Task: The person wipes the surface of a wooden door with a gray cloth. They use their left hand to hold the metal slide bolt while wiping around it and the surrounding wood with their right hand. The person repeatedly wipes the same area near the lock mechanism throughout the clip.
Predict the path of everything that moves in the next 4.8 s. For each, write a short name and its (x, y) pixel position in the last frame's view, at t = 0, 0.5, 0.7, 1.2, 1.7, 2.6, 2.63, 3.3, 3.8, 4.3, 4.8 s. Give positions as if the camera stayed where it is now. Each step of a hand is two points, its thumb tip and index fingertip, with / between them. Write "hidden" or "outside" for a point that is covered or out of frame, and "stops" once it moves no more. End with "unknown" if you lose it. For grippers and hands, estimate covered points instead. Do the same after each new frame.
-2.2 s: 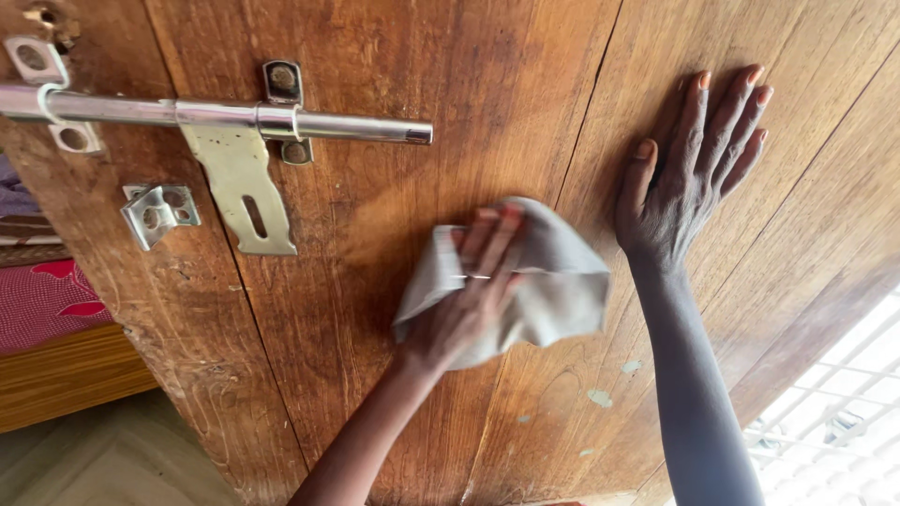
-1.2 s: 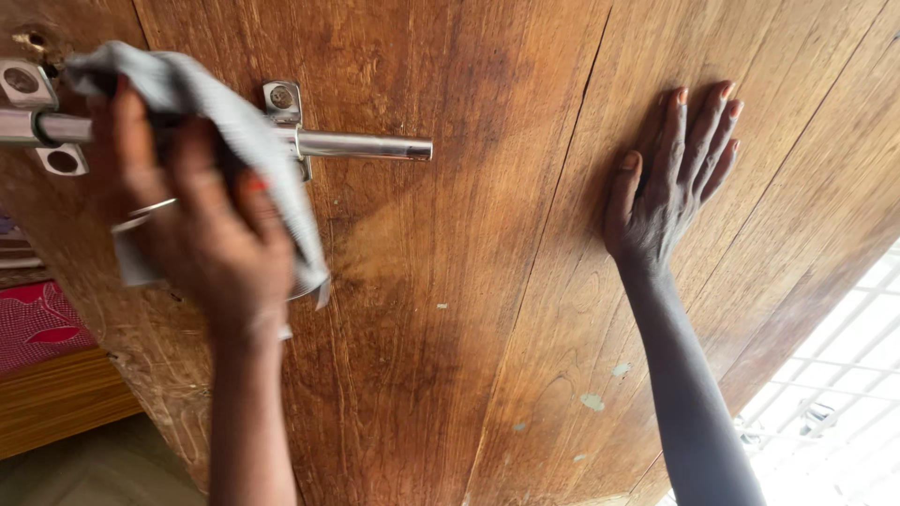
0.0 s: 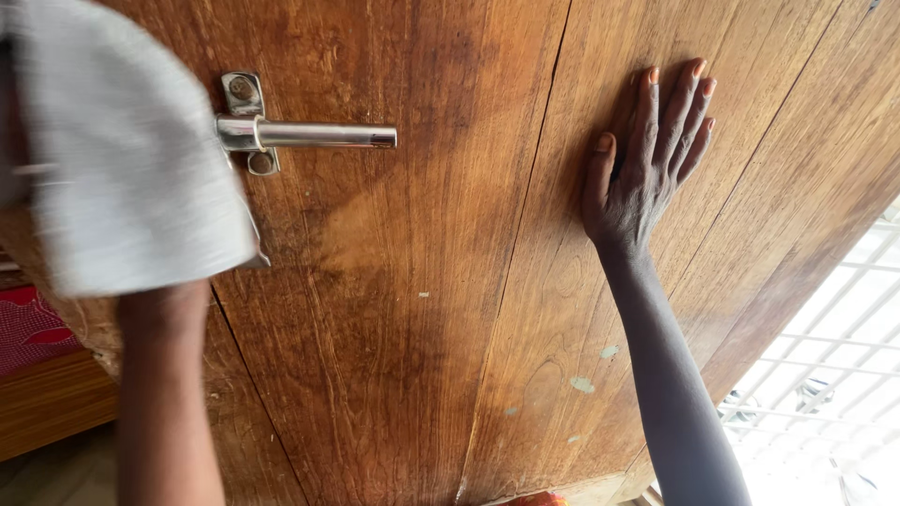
gray cloth: (134, 162) (175, 263) (122, 250) (151, 344) (444, 303) (452, 181) (452, 182) (495, 194) (485, 206) (341, 316) (430, 262)
left hand: (206, 166)/(55, 98) (267, 266)/(172, 242) (224, 237)/(106, 212) (301, 280)/(246, 266) (447, 290)/(417, 268) (485, 208)/(472, 158) (484, 210)/(470, 159) (557, 202)/(558, 151) (521, 230)/(512, 178) (421, 294)/(371, 253) (496, 258)/(492, 207)
right hand: (613, 132)/(654, 75) (614, 131)/(658, 72) (616, 131)/(659, 71) (611, 133)/(651, 78) (611, 133)/(652, 78) (612, 132)/(655, 76) (612, 132)/(654, 76) (615, 147)/(656, 87) stops

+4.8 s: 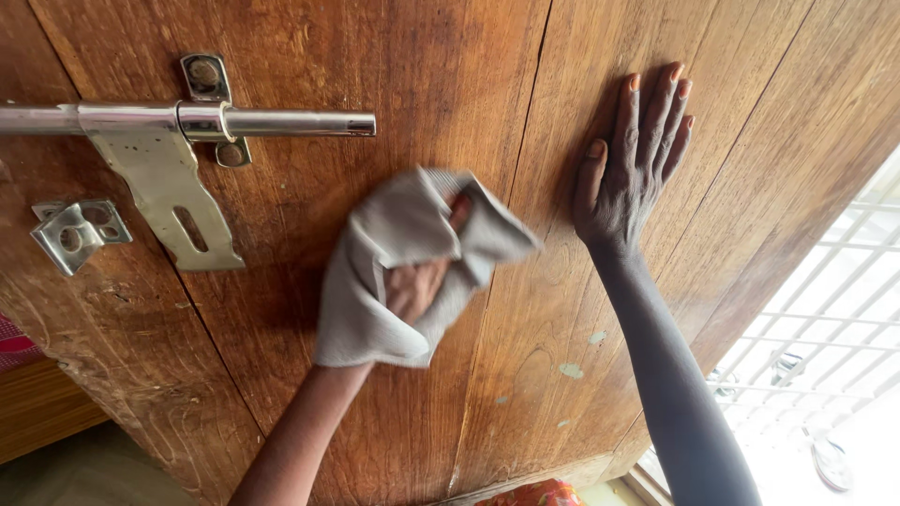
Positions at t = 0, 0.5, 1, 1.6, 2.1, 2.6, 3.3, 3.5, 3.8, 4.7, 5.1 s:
gray cloth: (415, 260) (473, 331) (438, 198) (409, 165) (567, 188) (528, 168) (612, 117) (458, 146) (650, 86) (641, 160) (572, 277)
left hand: (482, 254)/(477, 203) (507, 332)/(522, 287) (477, 215)/(462, 159) (480, 172)/(455, 99) (600, 202)/(597, 162) (466, 195)/(460, 146) (427, 227)/(401, 164) (421, 231)/(387, 168) (423, 223)/(404, 165) stops
right hand: (603, 140)/(640, 79) (605, 140)/(639, 84) (603, 143)/(639, 83) (600, 143)/(634, 85) (623, 203)/(707, 165) (477, 176)/(556, 116) (560, 128)/(582, 102) (429, 154)/(431, 80) (628, 70)/(672, 14) (608, 156)/(662, 106) (560, 285)/(561, 253)

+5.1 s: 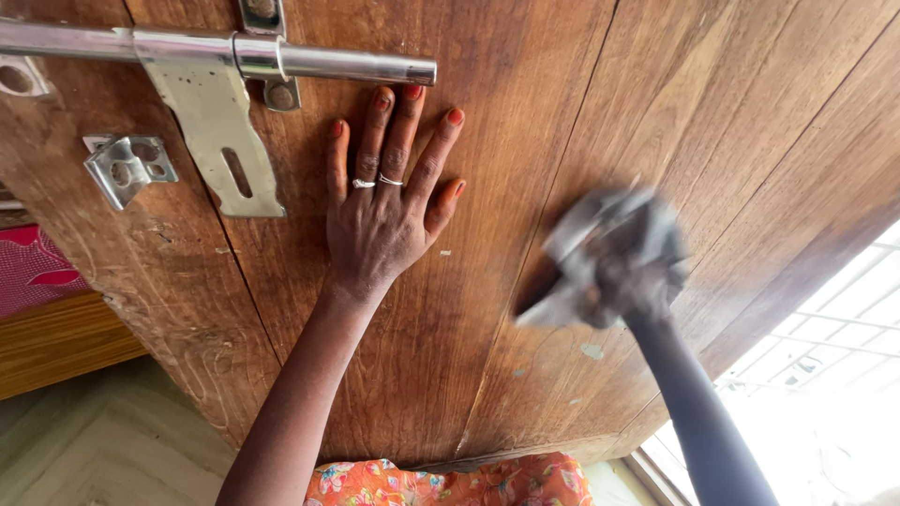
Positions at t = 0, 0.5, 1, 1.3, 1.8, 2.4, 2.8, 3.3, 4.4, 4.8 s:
gray cloth: (607, 256) (480, 288) (681, 128) (502, 257) (655, 208) (530, 215) (612, 185) (492, 162) (482, 228) (635, 136)
left hand: (465, 178)/(454, 115) (468, 210)/(439, 112) (468, 215)/(428, 117) (467, 214)/(428, 114) (457, 180)/(435, 113) (461, 193)/(434, 118) (456, 182)/(435, 113) (457, 226)/(419, 131) (458, 203)/(414, 116) (444, 181)/(423, 118)
right hand: (594, 263)/(599, 230) (444, 303)/(420, 279) (641, 147)/(642, 111) (454, 281)/(462, 231) (610, 210)/(673, 164) (489, 256)/(490, 213) (585, 207)/(578, 165) (450, 230)/(428, 160) (445, 268)/(433, 213) (563, 157)/(614, 91)

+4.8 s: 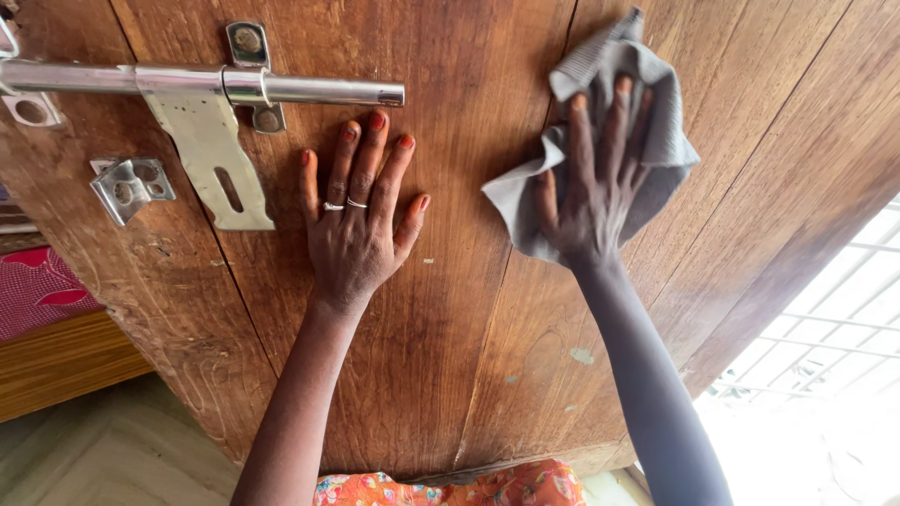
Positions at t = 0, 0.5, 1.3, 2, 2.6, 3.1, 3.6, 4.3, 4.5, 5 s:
gray cloth: (602, 148) (588, 294) (463, 151) (644, 253) (610, 187) (466, 293) (652, 168) (603, 78) (477, 165) (575, 88)
left hand: (424, 194)/(402, 137) (426, 195)/(403, 137) (436, 219)/(395, 138) (434, 201)/(411, 139) (426, 195)/(403, 137) (426, 204)/(405, 139) (427, 197)/(409, 140) (432, 215)/(397, 149) (431, 238)/(378, 159) (429, 247)/(388, 157)
right hand: (538, 168)/(581, 107) (553, 303)/(561, 267) (433, 197)/(400, 142) (602, 259)/(652, 210) (549, 210)/(580, 163) (468, 322)/(431, 302) (596, 182)/(647, 132) (536, 122)/(584, 51) (428, 214)/(437, 146) (543, 63)/(578, 3)

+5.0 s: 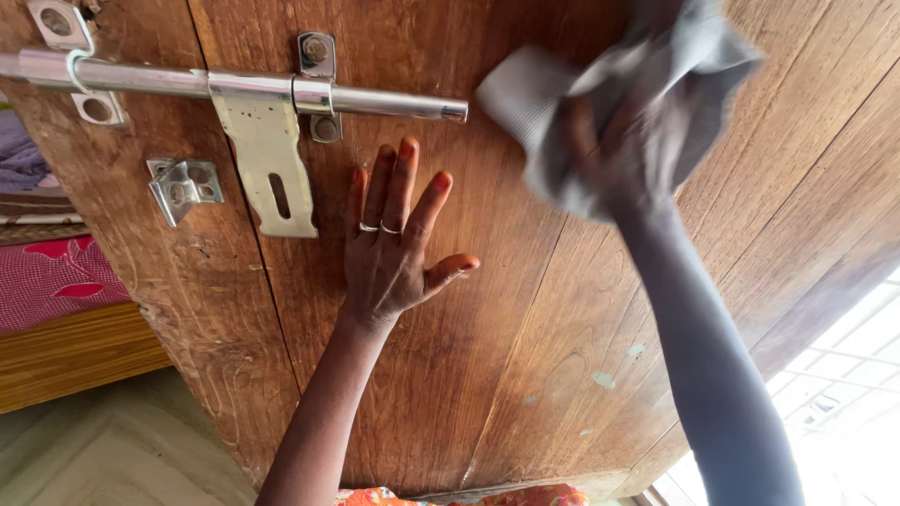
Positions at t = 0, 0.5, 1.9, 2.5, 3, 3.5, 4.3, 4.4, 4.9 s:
gray cloth: (626, 112) (593, 102) (737, 208) (443, 225) (533, 205) (566, 185) (562, 155) (618, 176) (436, 244)
left hand: (475, 263)/(442, 172) (479, 252)/(450, 168) (445, 208)/(454, 166) (506, 329)/(460, 244) (519, 203)/(523, 164) (624, 211)/(614, 145) (605, 186)/(637, 144) (631, 178)/(691, 142) (476, 253)/(493, 226)
right hand: (596, 87)/(636, 31) (556, 103)/(586, 41) (664, 194)/(750, 175) (428, 246)/(455, 182) (601, 194)/(652, 142) (687, 202)/(727, 153) (708, 159)/(778, 117) (696, 160)/(775, 121) (712, 163)/(776, 119)

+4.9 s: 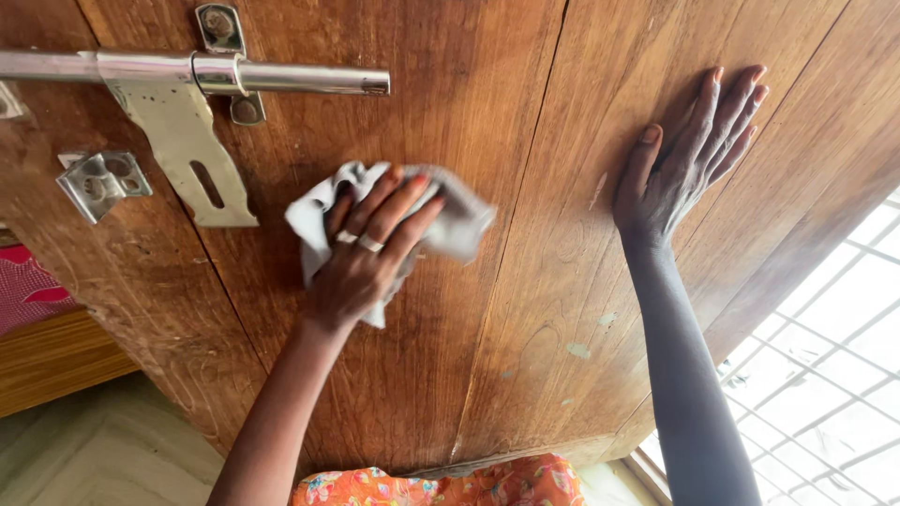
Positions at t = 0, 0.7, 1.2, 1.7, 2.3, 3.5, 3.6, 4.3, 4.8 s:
gray cloth: (380, 228) (304, 72) (219, 96) (220, 137) (303, 277) (416, 187) (467, 177) (499, 133) (509, 142)
left hand: (425, 236)/(435, 206) (406, 84)/(387, 11) (249, 101)/(240, 31) (255, 174)/(157, 119) (369, 280)/(309, 244) (483, 191)/(451, 113) (528, 186)/(509, 97) (490, 127)/(515, 63) (528, 153)/(517, 69)

